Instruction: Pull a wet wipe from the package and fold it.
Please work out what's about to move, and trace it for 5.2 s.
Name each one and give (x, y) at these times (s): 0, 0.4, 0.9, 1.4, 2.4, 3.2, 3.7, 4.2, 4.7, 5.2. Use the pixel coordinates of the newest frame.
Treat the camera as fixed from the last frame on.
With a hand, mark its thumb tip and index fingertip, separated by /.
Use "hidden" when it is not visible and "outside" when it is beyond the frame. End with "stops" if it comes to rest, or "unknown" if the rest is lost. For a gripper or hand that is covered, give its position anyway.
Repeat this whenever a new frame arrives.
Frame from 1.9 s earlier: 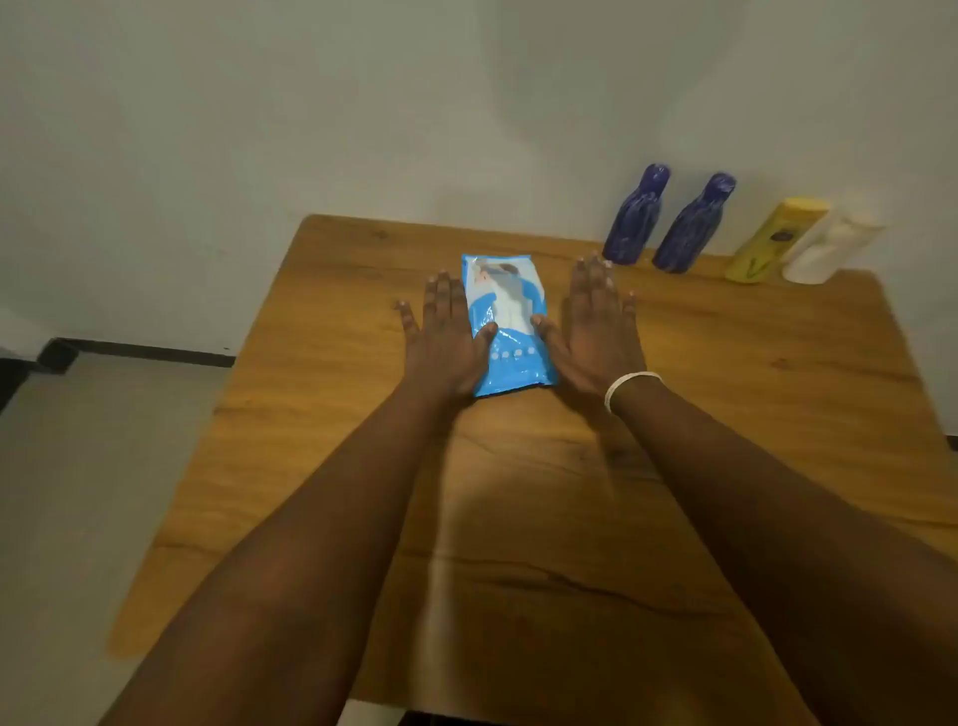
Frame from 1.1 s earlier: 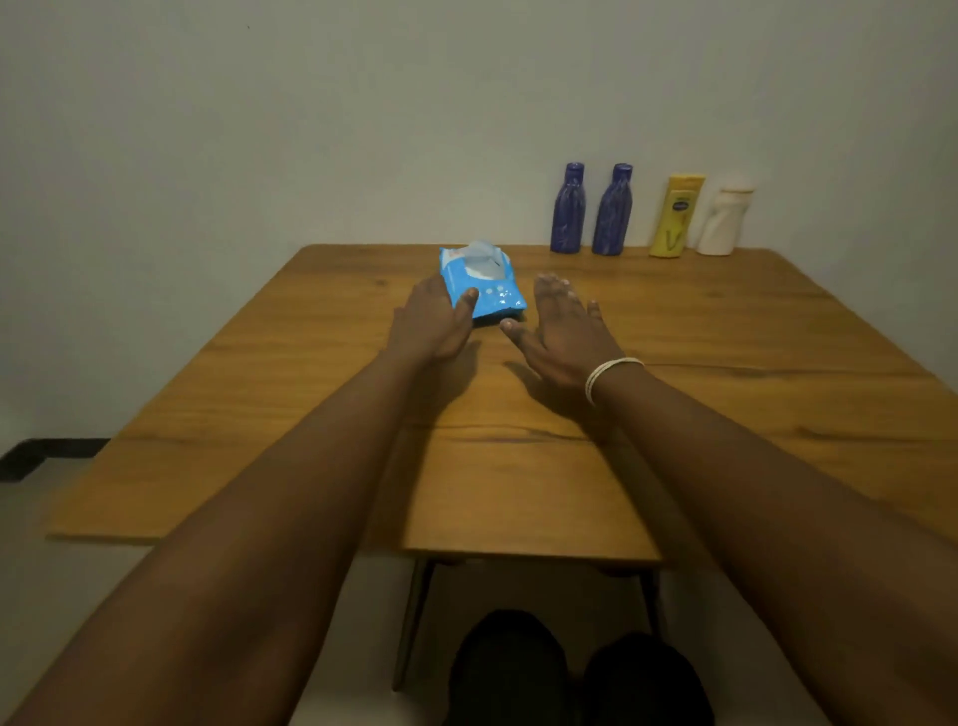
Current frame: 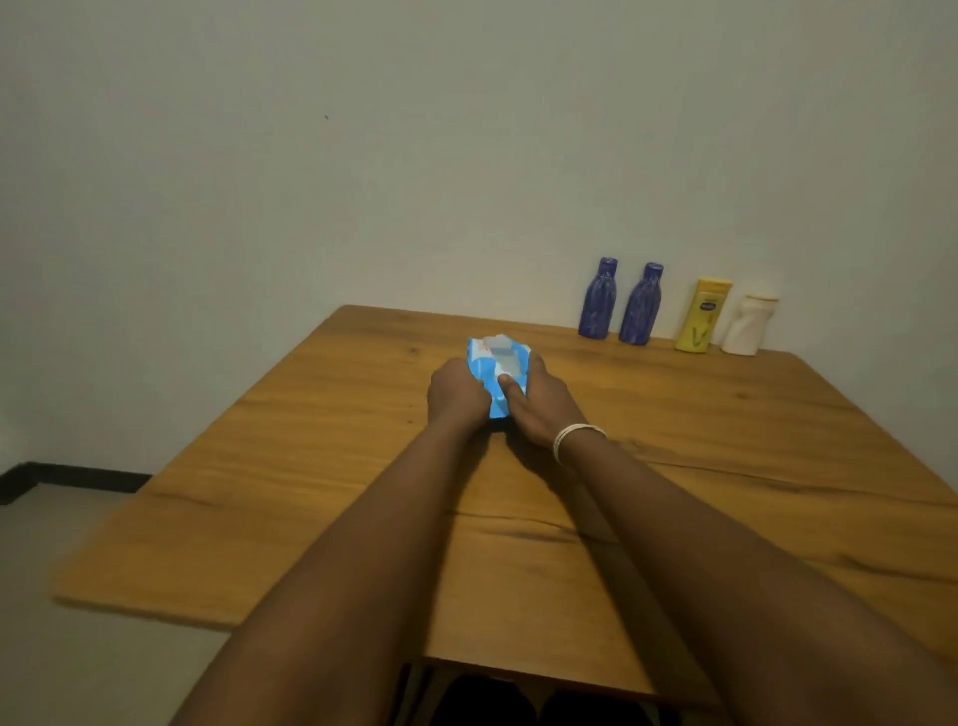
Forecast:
blue wet wipe package: (498, 376) (528, 414) (530, 412) (536, 412) (537, 409) (546, 407) (557, 421) stops
white wet wipe: hidden hidden hidden hidden (536, 382) (550, 382) (550, 402) (561, 369) (557, 389) (556, 386)
left hand: (477, 376)/(474, 378) (498, 387)/(475, 393) (526, 400)/(497, 398) (505, 398)/(484, 401) (503, 394)/(483, 399) (503, 399)/(489, 390) (513, 414)/(503, 406) (510, 406)/(501, 400) stops
right hand: (502, 374)/(529, 350) (530, 394)/(559, 374) (544, 406)/(541, 390) (524, 404)/(548, 383) (553, 369)/(542, 367) (547, 368)/(555, 360) (547, 400)/(566, 391) (573, 334)/(579, 340) (556, 369)/(568, 379) (548, 345)/(552, 358)

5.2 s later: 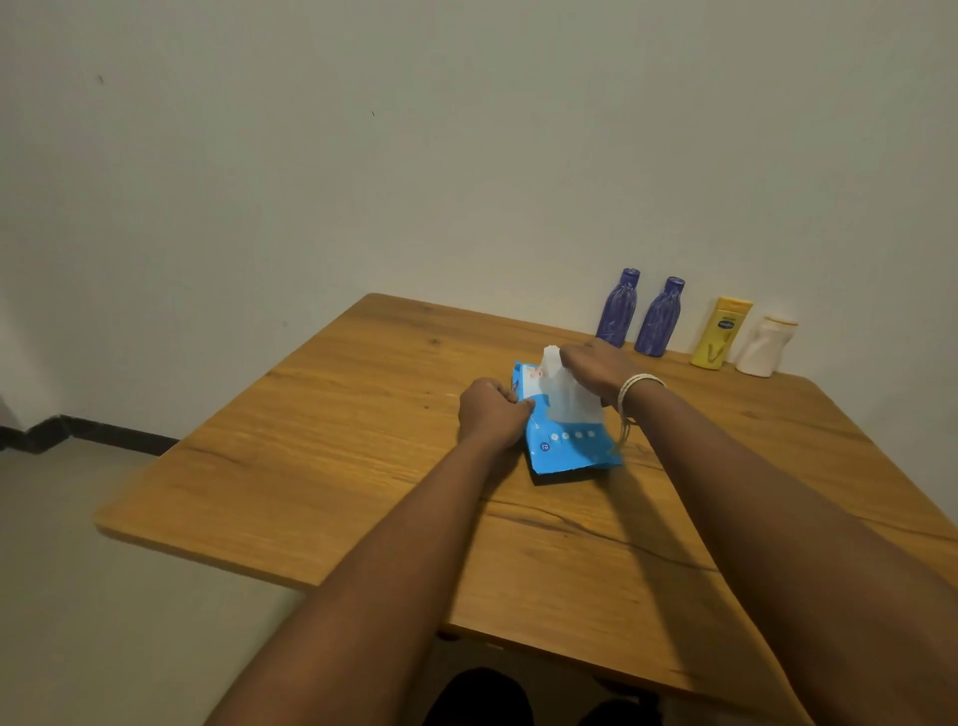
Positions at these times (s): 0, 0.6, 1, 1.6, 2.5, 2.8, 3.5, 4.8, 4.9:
blue wet wipe package: (563, 421) (546, 416) (545, 415) (549, 413) (542, 414) (543, 412) (542, 410) (533, 403) (531, 402)
white wet wipe: (569, 388) (551, 385) (550, 384) (561, 377) (573, 365) (572, 369) (567, 365) (615, 334) (619, 335)
left hand: (530, 401)/(513, 402) (511, 398)/(497, 396) (512, 395)/(497, 396) (514, 394)/(499, 396) (509, 391)/(498, 395) (512, 387)/(496, 396) (535, 402)/(495, 387) (520, 377)/(486, 362) (517, 374)/(484, 358)
right hand: (564, 347)/(567, 361) (558, 346)/(554, 360) (556, 351)/(554, 366) (566, 355)/(567, 362) (578, 334)/(591, 331) (580, 341)/(600, 332) (565, 346)/(571, 342) (626, 308)/(639, 295) (632, 308)/(641, 294)

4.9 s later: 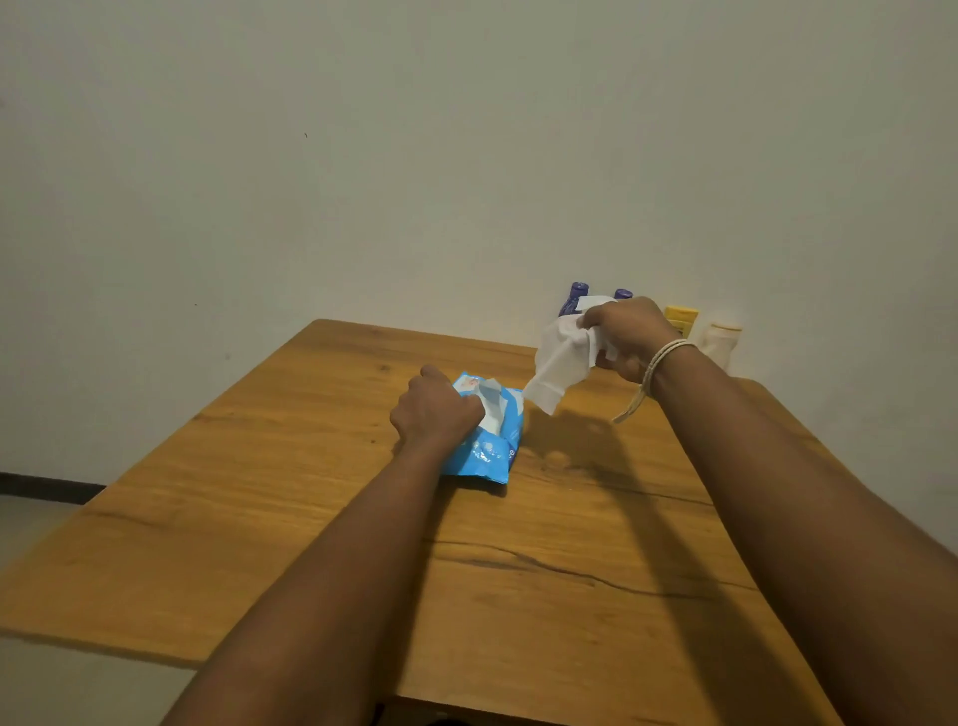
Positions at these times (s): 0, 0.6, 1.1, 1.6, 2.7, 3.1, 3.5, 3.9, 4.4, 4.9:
white wet wipe: (567, 353) (591, 381) (643, 422) (633, 430) (640, 401) (636, 396) (650, 434) (633, 409) (627, 394) (623, 421)
left hand: (467, 399)/(434, 384) (519, 350)/(501, 342) (615, 372)/(613, 372) (619, 373)/(617, 366) (560, 362)/(609, 356) (552, 352)/(594, 361) (632, 425)/(624, 414) (627, 388)/(611, 365) (603, 396)/(594, 372) (583, 396)/(605, 395)
right hand: (578, 326)/(587, 310) (588, 343)/(574, 327) (650, 368)/(650, 370) (671, 408)/(635, 415) (701, 380)/(692, 390) (671, 377)/(675, 327) (656, 392)/(643, 360) (673, 361)/(617, 403) (652, 387)/(645, 373) (661, 385)/(654, 396)

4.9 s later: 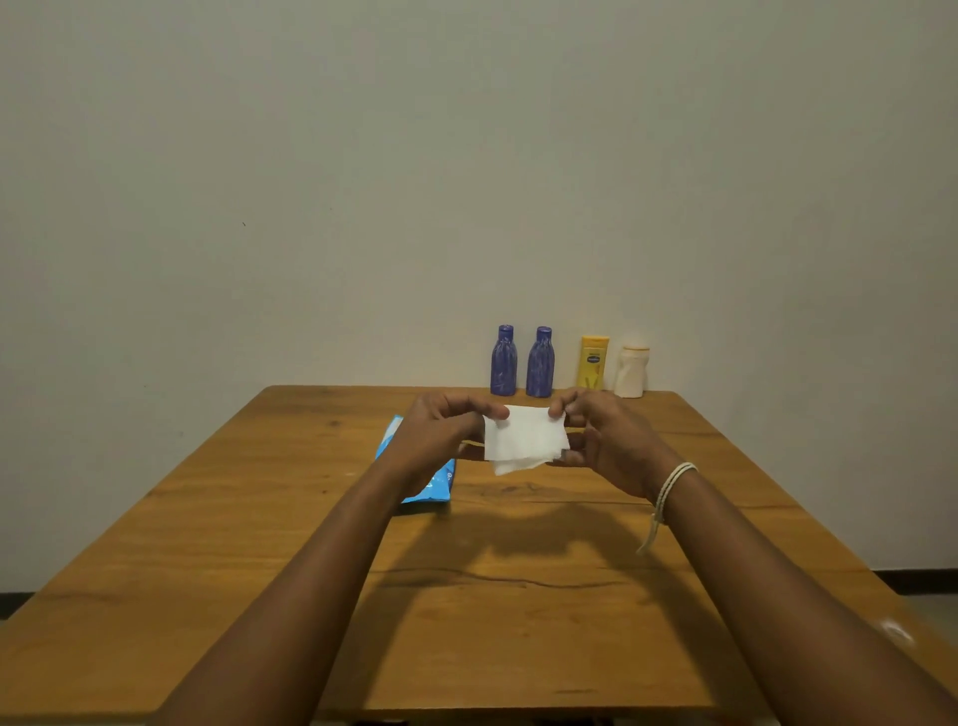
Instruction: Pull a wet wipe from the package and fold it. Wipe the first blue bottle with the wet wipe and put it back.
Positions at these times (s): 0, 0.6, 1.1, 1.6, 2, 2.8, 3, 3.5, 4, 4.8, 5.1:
white wet wipe: (525, 437) (524, 436) (537, 440) (522, 410) (522, 412) (533, 416) (537, 399) (556, 355) (585, 363) (484, 308) (482, 307)
dark blue plastic bottle: (503, 362) (503, 362) (503, 362) (503, 362) (503, 362) (503, 362) (503, 362) (503, 362) (510, 360) (462, 394) (478, 383)
left hand: (493, 421)/(506, 417) (488, 426)/(500, 403) (522, 424)/(521, 422) (510, 400)/(509, 389) (503, 404)/(510, 392) (516, 415)/(517, 393) (523, 402)/(518, 383) (515, 340)/(494, 331) (526, 337)/(515, 330) (501, 319)/(491, 313) (483, 312)/(486, 321)
right hand: (552, 403)/(546, 412) (540, 416)/(538, 389) (538, 413)/(533, 371) (517, 404)/(510, 400) (531, 400)/(522, 391) (535, 411)/(539, 391) (537, 395)/(541, 384) (557, 352)/(564, 350) (585, 356)/(591, 352) (513, 303)/(484, 299) (505, 312)/(478, 302)

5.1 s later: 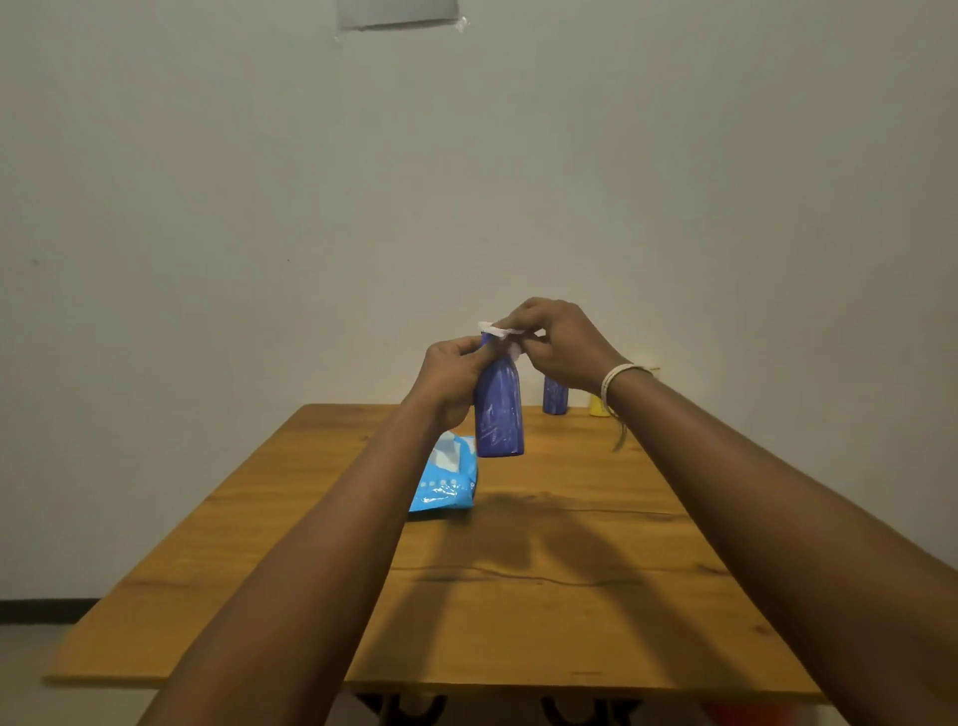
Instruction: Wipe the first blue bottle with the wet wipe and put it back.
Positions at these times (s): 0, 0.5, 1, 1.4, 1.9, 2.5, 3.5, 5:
white wet wipe: (501, 332) (522, 374) (513, 395) (516, 413) (516, 404) (524, 413) (485, 366) (540, 377)
dark blue plastic bottle: (498, 398) (523, 379) (515, 395) (485, 374) (494, 366) (488, 373) (493, 402) (482, 361)
left hand: (502, 337)/(505, 344) (502, 336)/(507, 325) (495, 342)/(502, 336) (453, 330)/(458, 328) (462, 329)/(468, 325) (462, 319)/(474, 312) (473, 313)/(518, 325) (441, 303)/(462, 333)
right hand: (522, 337)/(498, 328) (532, 400)/(519, 372) (516, 398)/(516, 384) (521, 406)/(518, 395) (522, 402)/(521, 388) (528, 405)/(526, 397) (491, 348)/(494, 342) (540, 371)/(547, 363)

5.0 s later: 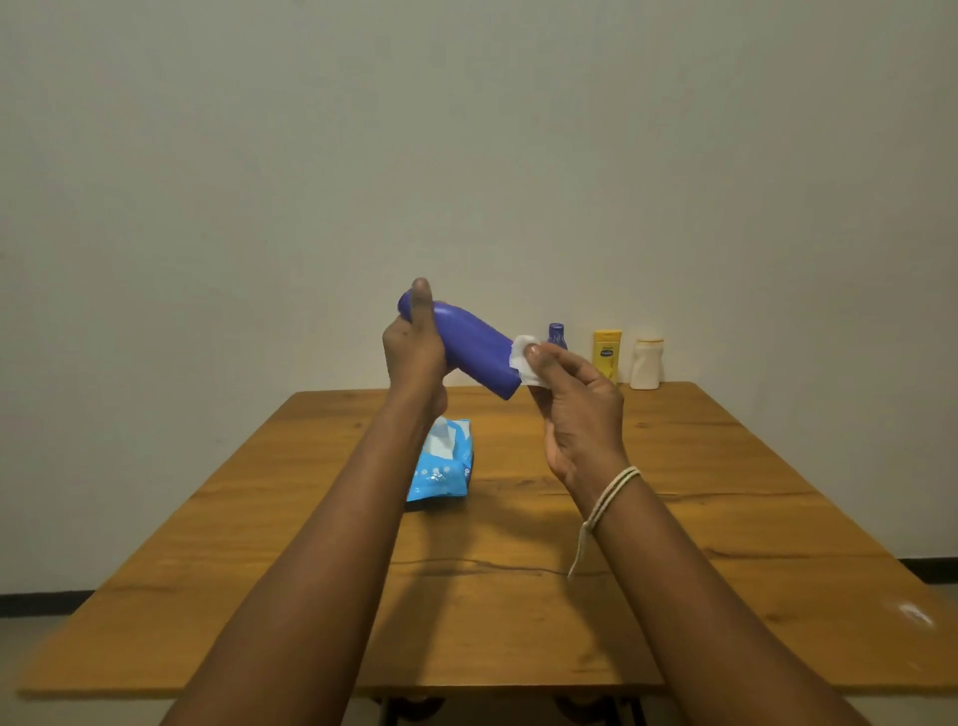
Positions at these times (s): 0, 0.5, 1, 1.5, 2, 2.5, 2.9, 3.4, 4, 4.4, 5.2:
white wet wipe: (527, 359) (536, 356) (516, 385) (490, 412) (496, 415) (523, 394) (496, 361) (531, 429) (544, 425) (577, 415) (580, 412)
dark blue plastic bottle: (465, 343) (473, 347) (486, 386) (463, 363) (458, 360) (464, 355) (491, 408) (482, 387) (506, 375) (510, 346) (507, 363)
left hand: (417, 281)/(442, 314) (415, 301)/(443, 325) (485, 307)/(516, 333) (433, 288)/(473, 315) (424, 283)/(468, 296) (401, 300)/(440, 304) (474, 319)/(530, 340) (433, 319)/(475, 326) (494, 332)/(494, 335) (523, 322)/(513, 315) (516, 346)/(505, 332)
right hand: (527, 353)/(535, 343) (548, 344)/(552, 336) (513, 372)/(506, 367) (488, 391)/(488, 386) (494, 393)/(493, 388) (528, 377)/(529, 377) (500, 336)/(497, 339) (530, 414)/(523, 410) (540, 414)/(543, 420) (569, 404)/(574, 412) (575, 402)/(576, 406)

